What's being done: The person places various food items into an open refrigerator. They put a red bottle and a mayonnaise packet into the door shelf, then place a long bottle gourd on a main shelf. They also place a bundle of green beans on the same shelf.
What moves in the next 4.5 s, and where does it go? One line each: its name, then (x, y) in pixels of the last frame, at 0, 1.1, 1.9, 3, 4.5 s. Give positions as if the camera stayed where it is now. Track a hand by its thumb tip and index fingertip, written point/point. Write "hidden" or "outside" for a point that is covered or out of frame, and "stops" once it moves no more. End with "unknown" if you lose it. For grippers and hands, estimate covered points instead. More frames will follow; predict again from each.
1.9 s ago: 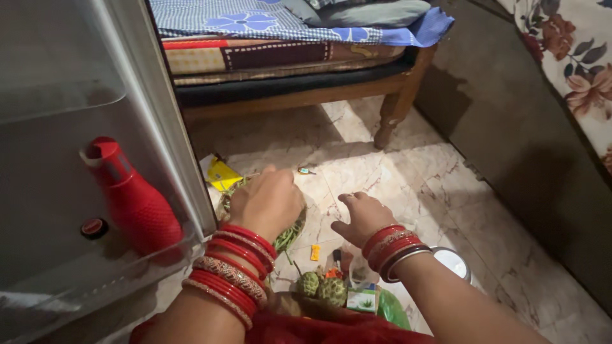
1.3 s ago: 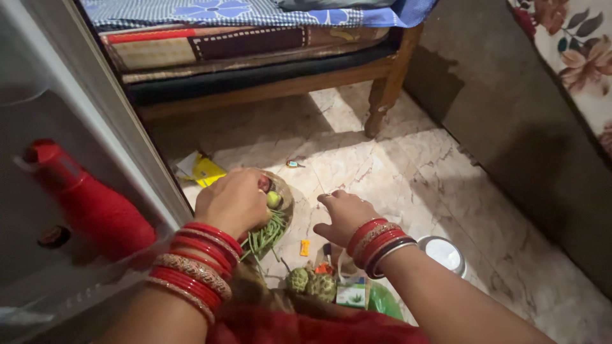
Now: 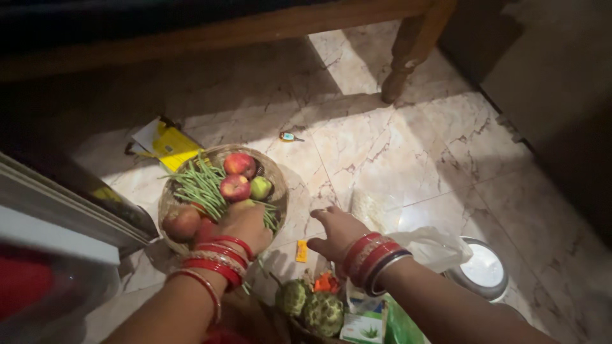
yellow-red apple: (243, 206) (243, 206) (242, 218) (303, 208) (301, 243)
left hand: (267, 231)/(261, 218) (289, 260)/(282, 249) (249, 235)/(233, 209) (308, 213)/(299, 223) (254, 210)/(239, 192)
right hand: (312, 243)/(314, 213) (318, 243)/(321, 216) (318, 247)/(322, 223) (290, 228)/(301, 201) (307, 233)/(311, 210)

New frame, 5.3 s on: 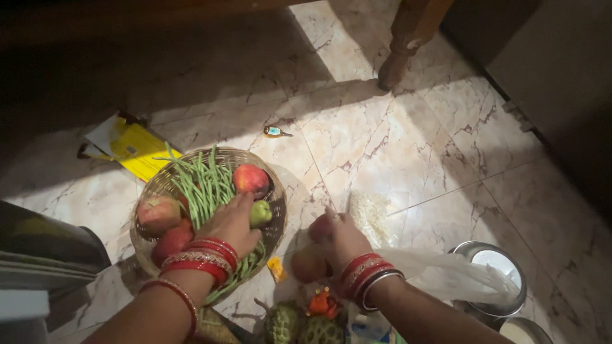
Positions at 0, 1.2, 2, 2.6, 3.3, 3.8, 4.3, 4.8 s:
green apple: (260, 213) (258, 223) (284, 259) (308, 293) stops
red apple: (251, 180) (251, 180) (251, 180) (270, 198) (265, 188) (324, 211) (335, 206) (339, 204)
bundle of green beans: (216, 196) (216, 196) (216, 196) (216, 196) (216, 196) (216, 196) (236, 210) (216, 227)
left hand: (257, 231)/(249, 194) (267, 237)/(248, 219) (305, 263)/(301, 257) (260, 233)/(263, 190) (273, 197)/(247, 175) (285, 205)/(271, 191) (226, 214)/(223, 203) (250, 244)/(248, 236)
right hand: (318, 252)/(326, 207) (325, 268)/(321, 240) (319, 230)/(324, 234) (318, 253)/(312, 235) (316, 251)/(310, 221) (312, 233)/(324, 199) (339, 228)/(340, 194) (316, 239)/(298, 198)

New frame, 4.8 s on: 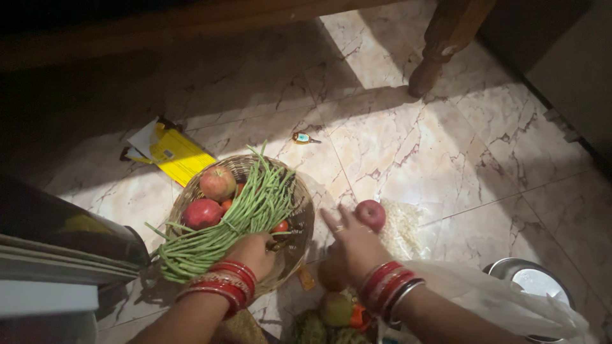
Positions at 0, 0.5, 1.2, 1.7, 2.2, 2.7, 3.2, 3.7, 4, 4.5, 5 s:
small dried vegetable scrap: hidden hidden hidden (359, 235) (405, 240) (456, 245) stops
dark withered vegetable scrap: hidden hidden hidden hidden hidden hidden hidden (292, 219) (335, 213) (401, 217) (447, 220)
left hand: (273, 251)/(271, 242) (280, 259)/(275, 256) (279, 254)/(268, 260) (328, 228)/(323, 222) (280, 232)/(278, 227) (282, 236)/(281, 231) (279, 243)/(278, 242) (288, 226)/(281, 217) (330, 218)/(320, 208) (320, 207)/(315, 198) (273, 207)/(273, 203)
right hand: (341, 249)/(323, 205) (312, 288)/(290, 261) (313, 264)/(304, 240) (344, 205)/(326, 218) (463, 210)/(455, 223) (462, 231)/(456, 245) (488, 220)/(475, 246) (447, 204)/(445, 211) (398, 192)/(388, 192) (420, 195)/(412, 203) (432, 233)/(432, 226)

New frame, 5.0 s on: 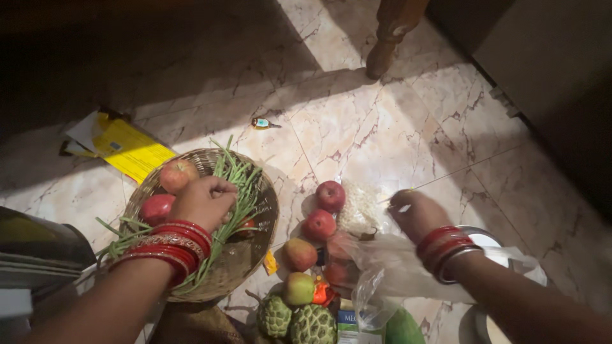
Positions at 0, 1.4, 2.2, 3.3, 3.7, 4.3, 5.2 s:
bundle of green beans: (222, 182) (206, 211) (206, 216) (186, 168) (256, 181) (318, 206) (323, 224)
dark withered vegetable scrap: (400, 197) (413, 228) stops
left hand: (234, 196)/(234, 192) (189, 227)/(187, 210) (214, 246)/(191, 200) (209, 175)/(178, 151) (267, 201)/(256, 176) (240, 206)/(233, 204) (232, 259)/(218, 236)
right hand: (391, 211)/(391, 204) (294, 264)/(277, 232) (275, 292)/(272, 269) (262, 234)/(267, 230) (274, 160)/(245, 183) (307, 179)/(305, 189) (308, 202)/(311, 211)

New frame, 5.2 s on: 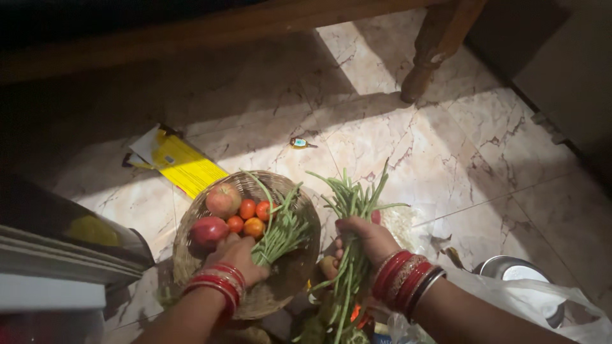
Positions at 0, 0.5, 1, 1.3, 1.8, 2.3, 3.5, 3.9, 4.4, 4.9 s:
bundle of green beans: (354, 244) (356, 240) (347, 241) (367, 232) (437, 262) outside hidden hidden hidden hidden
bundle of green beans: (258, 253) (242, 226) (282, 213) (294, 209) hidden hidden hidden hidden hidden hidden
left hand: (262, 273)/(249, 249) (253, 208)/(260, 200) (295, 214)/(294, 200) (308, 215)/(310, 200) outside/(430, 339) unknown
right hand: (339, 221)/(342, 230) (341, 218)/(345, 226) (333, 216)/(339, 221) (351, 200)/(352, 217) (428, 207)/(408, 215) outside unknown

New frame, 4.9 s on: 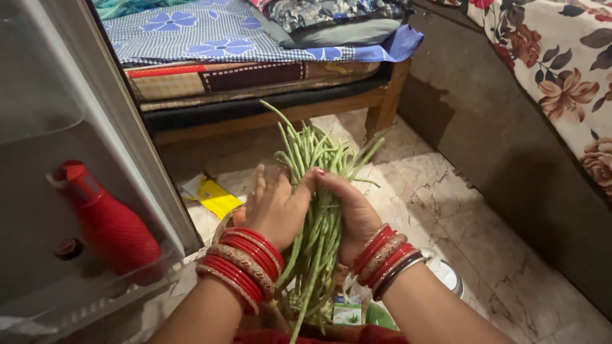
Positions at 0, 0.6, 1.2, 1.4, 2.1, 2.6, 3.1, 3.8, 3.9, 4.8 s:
bundle of green beans: (328, 212) (355, 190) (329, 212) (325, 206) (310, 210) (277, 199) (257, 201) (237, 207) (234, 203) (147, 220)
bundle of green beans: (308, 210) (332, 188) (307, 212) (307, 206) (293, 213) (257, 204) (237, 207) (219, 217) (214, 214) (125, 236)
left hand: (312, 173)/(281, 169) (292, 171)/(289, 176) (333, 193)/(320, 184) (337, 206)/(319, 188) (318, 228)/(289, 199) (274, 225)/(256, 191) (259, 228)/(254, 186) (244, 236)/(225, 194) (240, 236)/(219, 190) (154, 257)/(132, 209)
right hand: (322, 171)/(310, 175) (349, 153)/(341, 161) (322, 171)/(303, 181) (327, 169)/(303, 186) (309, 183)/(293, 188) (274, 185)/(255, 191) (248, 196)/(229, 203) (214, 206)/(206, 210) (209, 207)/(202, 213) (140, 225)/(127, 218)

